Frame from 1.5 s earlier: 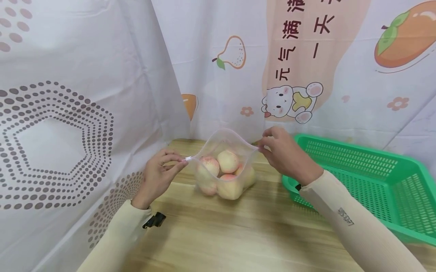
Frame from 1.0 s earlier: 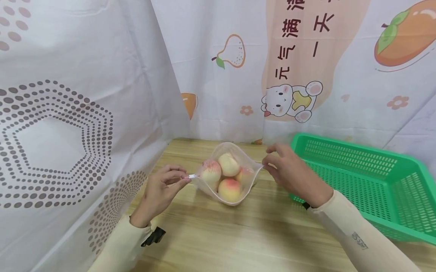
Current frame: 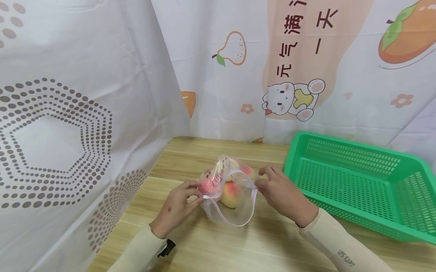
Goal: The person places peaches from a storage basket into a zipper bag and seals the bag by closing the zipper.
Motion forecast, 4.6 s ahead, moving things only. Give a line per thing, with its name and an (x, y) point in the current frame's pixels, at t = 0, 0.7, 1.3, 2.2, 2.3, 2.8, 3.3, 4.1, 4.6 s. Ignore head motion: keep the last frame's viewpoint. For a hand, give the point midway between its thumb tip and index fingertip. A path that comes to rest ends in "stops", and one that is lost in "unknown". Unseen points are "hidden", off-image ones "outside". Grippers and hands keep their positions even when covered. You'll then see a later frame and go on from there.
clear zipper bag of peaches: (229, 189) (231, 182) (232, 175) (235, 178) (234, 178) (234, 180) (233, 183) (236, 182) (237, 183)
left hand: (201, 203) (205, 194) (208, 185) (194, 201) (192, 204) (191, 212) stops
right hand: (255, 190) (258, 180) (261, 175) (280, 184) (281, 186) (285, 188) (251, 199) (205, 213) (202, 209)

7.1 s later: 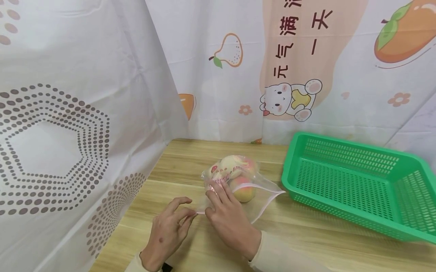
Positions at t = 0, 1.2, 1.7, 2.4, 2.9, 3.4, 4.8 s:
right hand: (212, 214) (219, 211) (227, 212) (236, 213) (239, 211) (243, 210) (247, 209)

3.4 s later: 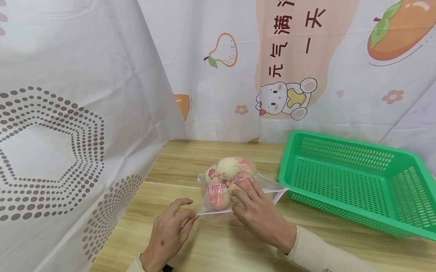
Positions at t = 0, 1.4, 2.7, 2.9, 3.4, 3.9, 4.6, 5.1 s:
right hand: (240, 210) (244, 209) (247, 208) (247, 208) (249, 207) (250, 208) stops

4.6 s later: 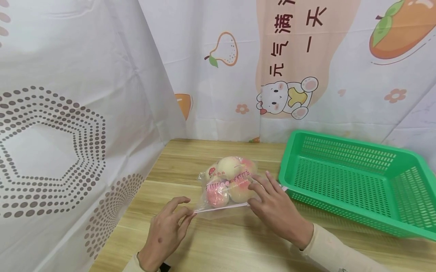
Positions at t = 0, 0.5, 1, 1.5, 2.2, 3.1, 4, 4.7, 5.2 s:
right hand: (252, 206) (252, 204) (253, 205) (256, 205) (258, 204) (261, 203) (266, 202) (273, 200) (277, 197)

